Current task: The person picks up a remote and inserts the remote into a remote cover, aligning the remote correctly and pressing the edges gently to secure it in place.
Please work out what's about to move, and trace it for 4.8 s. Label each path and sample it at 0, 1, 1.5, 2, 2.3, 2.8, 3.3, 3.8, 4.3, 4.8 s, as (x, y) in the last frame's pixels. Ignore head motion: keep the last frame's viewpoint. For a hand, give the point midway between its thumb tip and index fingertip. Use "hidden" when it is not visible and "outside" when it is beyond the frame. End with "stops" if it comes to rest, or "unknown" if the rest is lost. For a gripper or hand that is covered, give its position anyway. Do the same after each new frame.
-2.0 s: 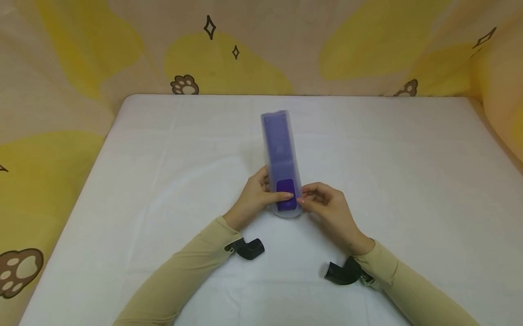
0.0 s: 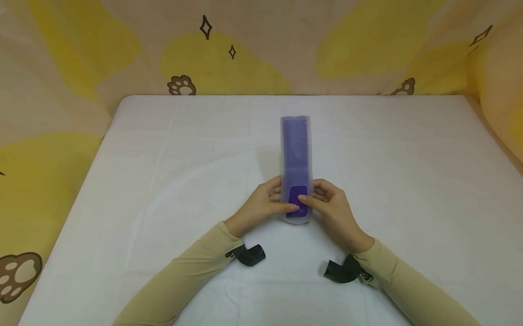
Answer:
purple and white remote in translucent cover: (297, 169) (305, 165) (309, 163) (306, 166) (307, 166) (310, 166) (310, 168) stops
left hand: (294, 193) (296, 209) (298, 208) (297, 211) (297, 211) (295, 210) (295, 211) (295, 214) (299, 212) (299, 211)
right hand: (299, 193) (301, 187) (304, 186) (303, 186) (303, 185) (305, 183) stops

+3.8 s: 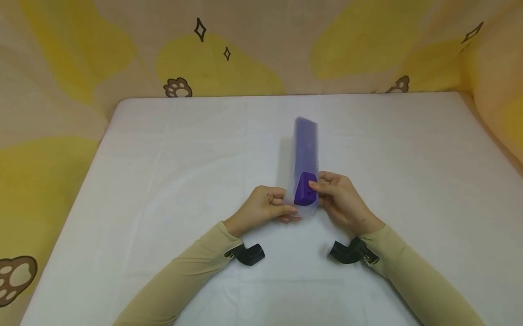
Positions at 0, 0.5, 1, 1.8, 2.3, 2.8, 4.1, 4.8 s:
purple and white remote in translucent cover: (306, 167) (304, 168) (305, 169) (308, 161) (289, 168) (289, 168) (291, 171) (292, 171)
left hand: (291, 212) (295, 210) (295, 210) (294, 209) (279, 176) stops
right hand: (305, 181) (304, 182) (303, 182) (304, 182) (292, 193) (295, 186) stops

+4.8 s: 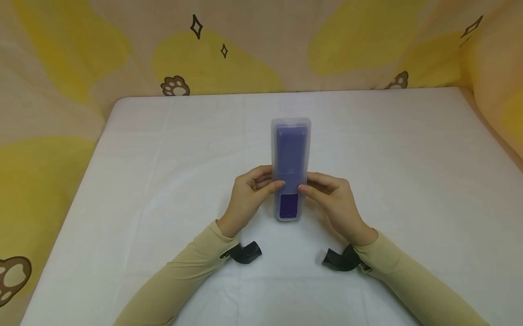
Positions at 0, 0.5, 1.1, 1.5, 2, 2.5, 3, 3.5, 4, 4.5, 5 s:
purple and white remote in translucent cover: (290, 169) (289, 176) (289, 178) (289, 179) (288, 178) (289, 179) (286, 180) (284, 180) (284, 178) stops
right hand: (295, 182) (294, 184) (298, 184) (299, 184) (298, 184) (297, 185) (292, 189) (290, 191) stops

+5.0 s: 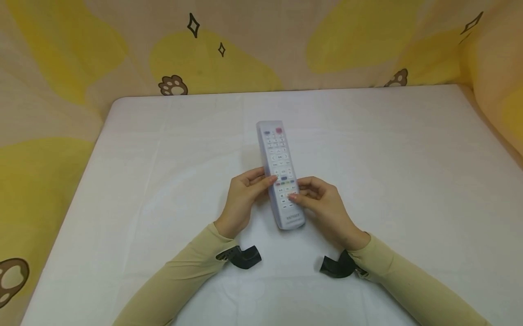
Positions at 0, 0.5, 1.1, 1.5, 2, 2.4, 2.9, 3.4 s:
left hand: (271, 174) (271, 174) (272, 174) (276, 178) (279, 194) (277, 192) (276, 190) (272, 188)

